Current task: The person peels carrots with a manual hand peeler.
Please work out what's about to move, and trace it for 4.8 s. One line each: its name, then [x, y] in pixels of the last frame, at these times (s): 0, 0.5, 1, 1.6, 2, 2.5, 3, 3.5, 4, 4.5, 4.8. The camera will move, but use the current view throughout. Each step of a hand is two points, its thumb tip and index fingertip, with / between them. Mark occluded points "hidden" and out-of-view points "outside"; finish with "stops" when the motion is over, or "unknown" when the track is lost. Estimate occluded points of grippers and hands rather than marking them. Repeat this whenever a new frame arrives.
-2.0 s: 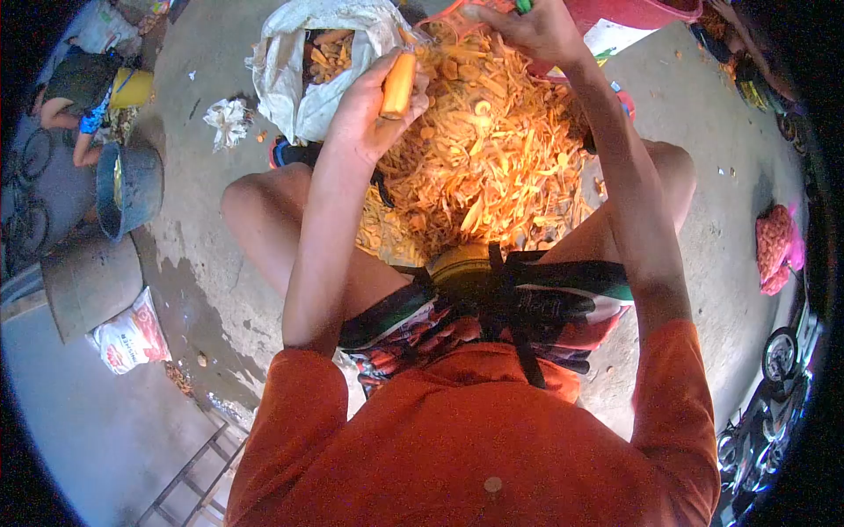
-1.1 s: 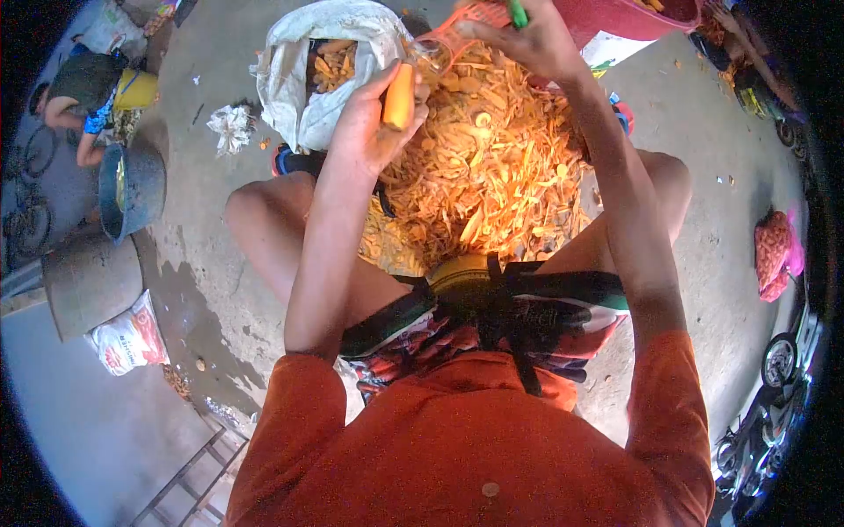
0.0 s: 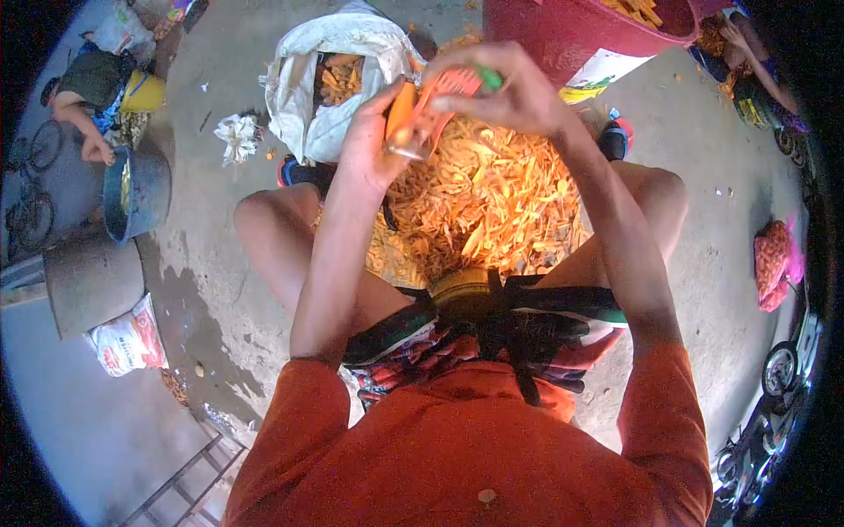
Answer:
small carrot: [400, 112] [407, 115] [417, 124] [394, 95] [394, 96] hidden hidden hidden hidden hidden hidden
tapered carrot: hidden hidden hidden hidden hidden hidden hidden [335, 85] [330, 76] [355, 59] [430, 92]
orange plastic peeler: [438, 103] [470, 45] [484, 43] [445, 124] [496, 129] [504, 117] [514, 102] [498, 107] [510, 104] [503, 106] [498, 108]
green-handled knife: [487, 78] [524, 31] [526, 24] [432, 97] [478, 94] [486, 95] [510, 69] [502, 87] [503, 73] [523, 73] [501, 72]
left hand: [393, 79]/[415, 80] [401, 84]/[419, 85] [409, 92]/[427, 101] [369, 72]/[390, 80] [376, 71]/[386, 75] outside [328, 99]/[321, 107] [342, 87]/[344, 88] [314, 76]/[313, 71] [337, 16]/[371, 5] [425, 55]/[436, 49]
right hand: [445, 105]/[434, 76] [469, 57]/[466, 38] [492, 41]/[493, 24] [437, 106]/[440, 97] [477, 108]/[490, 105] [493, 113]/[510, 102] [511, 78]/[515, 62] [502, 93]/[504, 79] [505, 82]/[516, 72] [524, 87]/[522, 65] [496, 87]/[500, 73]

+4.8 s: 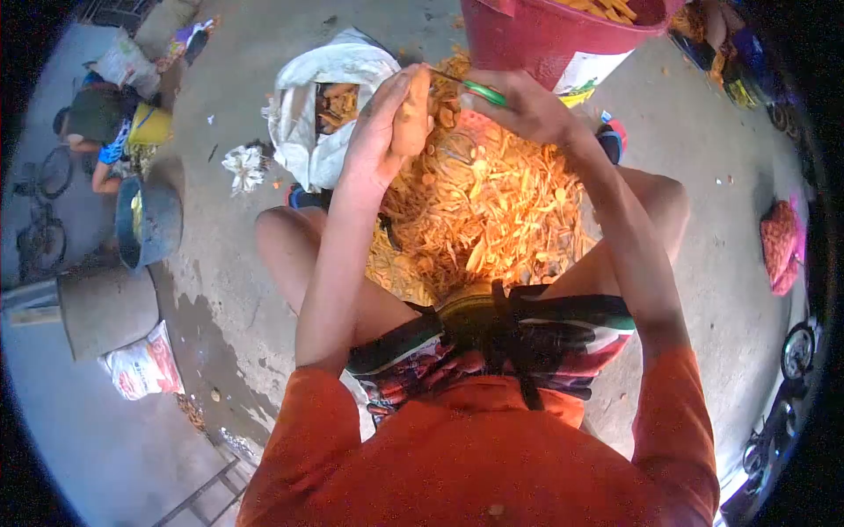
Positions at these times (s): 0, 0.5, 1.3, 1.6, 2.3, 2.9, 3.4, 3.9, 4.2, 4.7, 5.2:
tapered carrot: [411, 115] [414, 100] [391, 123] [408, 141] [402, 144] [407, 143] [399, 144] [408, 151] [406, 155] [399, 144] [401, 148]
orange plastic peeler: [475, 123] [471, 122] [437, 97] [443, 79] [437, 79] [418, 121] [453, 69] [439, 98] [425, 116] [445, 72] [414, 132]
green-handled knife: [475, 88] [465, 88] [487, 47] [484, 56] [476, 60] [456, 94] [495, 44] [474, 75] [463, 88] [490, 42] [454, 96]
left hand: [403, 81]/[414, 73] [424, 101]/[405, 87] [379, 88]/[396, 82] [404, 103]/[417, 94] [395, 110]/[412, 99] [395, 109]/[408, 100] [397, 111]/[413, 105] [401, 115]/[409, 108] [403, 107]/[415, 102] [395, 113]/[408, 108] [393, 107]/[404, 103]
right hand: [470, 103]/[474, 89] [459, 97]/[454, 84] [446, 94]/[439, 69] [451, 84]/[443, 64] [450, 88]/[438, 65] [430, 124]/[418, 109] [456, 81]/[447, 69] [440, 101]/[430, 81] [430, 114]/[418, 94] [455, 77]/[448, 62] [427, 121]/[412, 97]

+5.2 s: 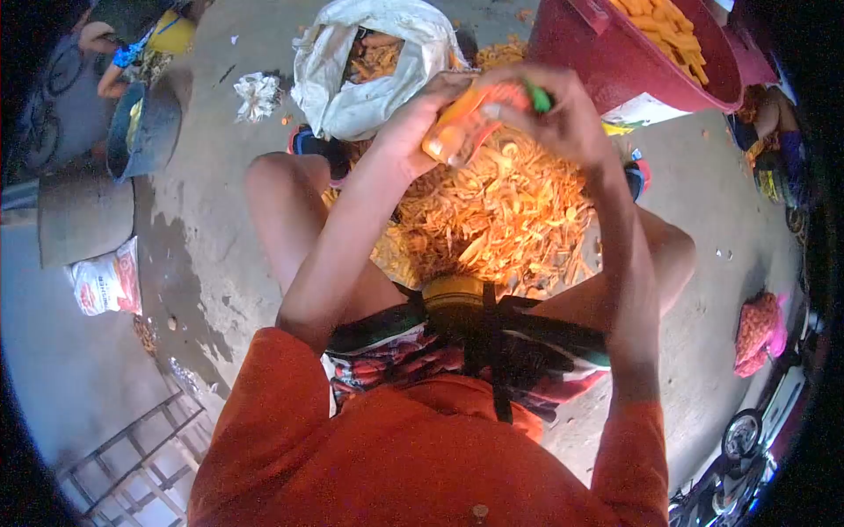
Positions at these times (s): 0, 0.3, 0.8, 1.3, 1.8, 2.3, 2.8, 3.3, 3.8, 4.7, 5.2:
tapered carrot: [450, 125] [442, 117] [451, 126] [447, 125] [450, 125] [461, 137] [436, 105] [437, 105] [432, 103] [429, 82] [431, 69]
orange plastic peeler: [477, 116] [475, 116] [545, 61] [476, 129] [547, 60] [527, 61] [447, 42] [448, 35] [441, 36] [384, 34] [384, 55]
green-handled knife: [535, 95] [534, 99] [600, 57] [530, 108] [600, 54] [582, 48] [516, 92] [481, 95] [465, 119] [480, 97] [463, 86]
left hand: [457, 80]/[467, 79] [450, 69]/[468, 69] [465, 87]/[476, 88] [457, 78]/[471, 78] [461, 85]/[478, 82] [470, 86]/[485, 95] [437, 59]/[456, 65] [440, 59]/[455, 65] [429, 62]/[451, 70] [380, 48]/[418, 51] [381, 60]/[422, 46]
right hand: [495, 109]/[489, 78] [491, 107]/[487, 88] [546, 71]/[542, 51] [495, 122]/[487, 92] [549, 62]/[546, 46] [549, 59]/[542, 52] [519, 93]/[508, 82] [436, 157]/[467, 84] [428, 158]/[466, 127] [431, 126]/[475, 105] [430, 92]/[460, 90]

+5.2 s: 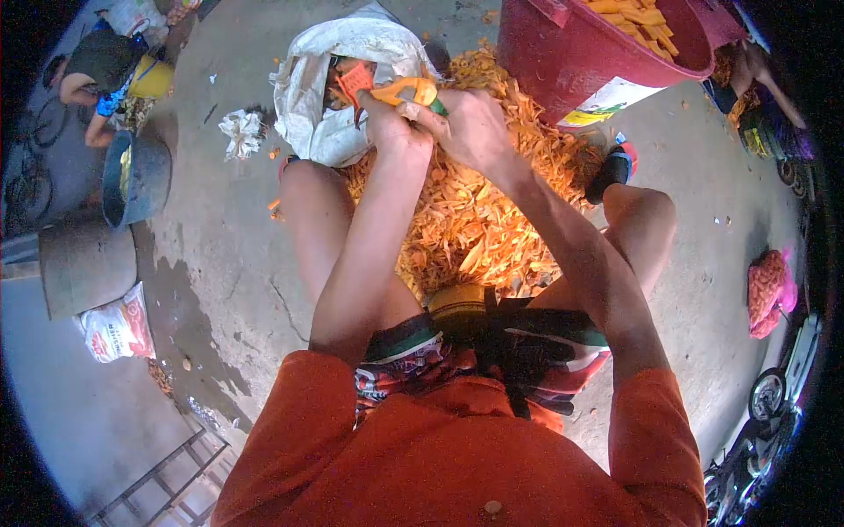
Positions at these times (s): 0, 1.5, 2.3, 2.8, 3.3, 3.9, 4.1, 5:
large thick carrot: hidden hidden [332, 81] [389, 147] [412, 100] [402, 119] [405, 121] [434, 102]
orange plastic peeler: [356, 83] [511, 117] [540, 142] [521, 138] [501, 136] [529, 143] [519, 140] [451, 44]
green-handled knife: [434, 104] [511, 92] [523, 114] [511, 122] [500, 100] [529, 110] [513, 108] [496, 62]
left hand: [354, 89]/[392, 69] [350, 75]/[343, 80] [314, 79]/[315, 84] [399, 108]/[400, 106] [418, 129]/[398, 103] [414, 133]/[408, 107] [384, 101]/[413, 98] [418, 70]/[444, 69]
right hand: [404, 116]/[433, 108] [512, 104]/[512, 79] [540, 127]/[548, 120] [514, 136]/[522, 127] [494, 115]/[502, 110] [514, 120]/[530, 120] [506, 120]/[522, 123] [508, 59]/[495, 69]

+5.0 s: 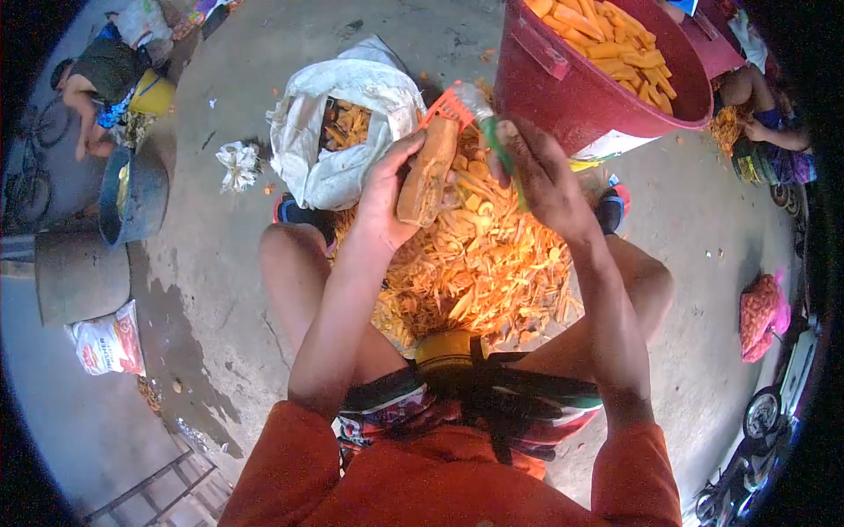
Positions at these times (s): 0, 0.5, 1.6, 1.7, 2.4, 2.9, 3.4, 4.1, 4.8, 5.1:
large thick carrot: [427, 171] [415, 178] [420, 201] [416, 205] [367, 187] [409, 205] [454, 235] [414, 212] [409, 209] [405, 212]
orange plastic peeler: [447, 108] [430, 106] [423, 143] [411, 150] [319, 165] [408, 131] [495, 165] [448, 221] [442, 210] [443, 212]
green-handled knife: [492, 134] [457, 151] [442, 226] [440, 230] [418, 222] [518, 130] [511, 144] [489, 184] [480, 176] [490, 184]
left hand: [411, 137]/[439, 134] [398, 143]/[423, 136] [413, 164]/[436, 158] [406, 167]/[427, 165] [335, 166]/[352, 151] [388, 162]/[417, 151] [458, 191]/[478, 192] [414, 171]/[433, 163] [413, 170]/[424, 162] [414, 172]/[427, 167]
right hand: [504, 134]/[490, 139] [429, 241]/[460, 144] [422, 250]/[440, 228] [419, 253]/[432, 232] [392, 237]/[436, 237] [502, 164]/[489, 131] [488, 176]/[478, 149] [455, 229]/[444, 200] [447, 212]/[442, 189] [448, 216]/[440, 189]

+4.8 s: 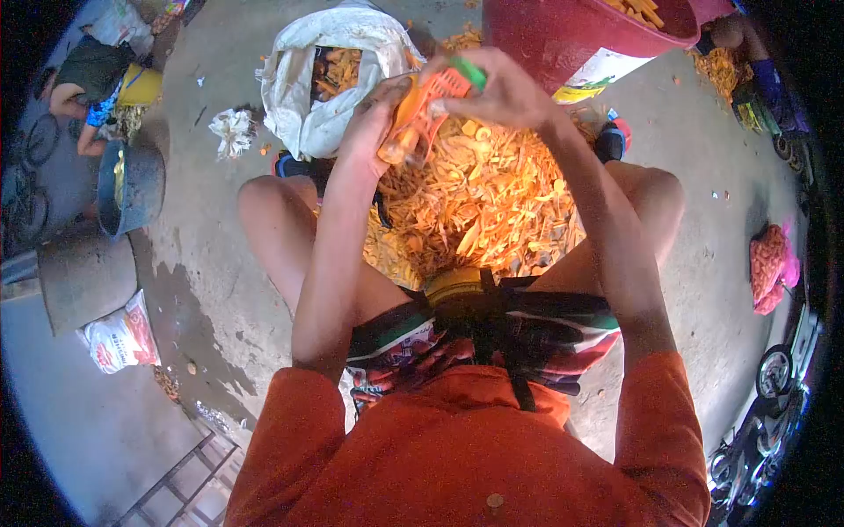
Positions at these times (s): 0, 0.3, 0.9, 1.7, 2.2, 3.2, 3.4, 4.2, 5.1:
large thick carrot: [402, 123] [398, 123] [402, 128] [400, 137] [394, 129] [392, 136] [388, 136] [393, 133] [386, 126]
orange plastic peeler: [433, 105] [433, 103] [474, 49] [473, 50] [449, 81] [469, 50] [420, 127] [429, 102] [468, 46]
green-handled knife: [467, 70] [478, 72] [528, 22] [515, 26] [499, 53] [513, 28] [466, 90] [472, 70] [520, 23]
left hand: [402, 83]/[413, 78] [403, 82]/[416, 80] [397, 89]/[416, 84] [402, 92]/[421, 98] [393, 83]/[414, 81] [392, 90]/[411, 94] [391, 82]/[413, 80] [385, 84]/[408, 82] [386, 89]/[408, 85]
right hand: [439, 106]/[431, 86] [439, 107]/[428, 82] [471, 67]/[462, 48] [471, 53]/[463, 37] [451, 87]/[441, 65] [466, 55]/[461, 42] [431, 105]/[422, 84] [433, 103]/[425, 85] [466, 50]/[464, 39]

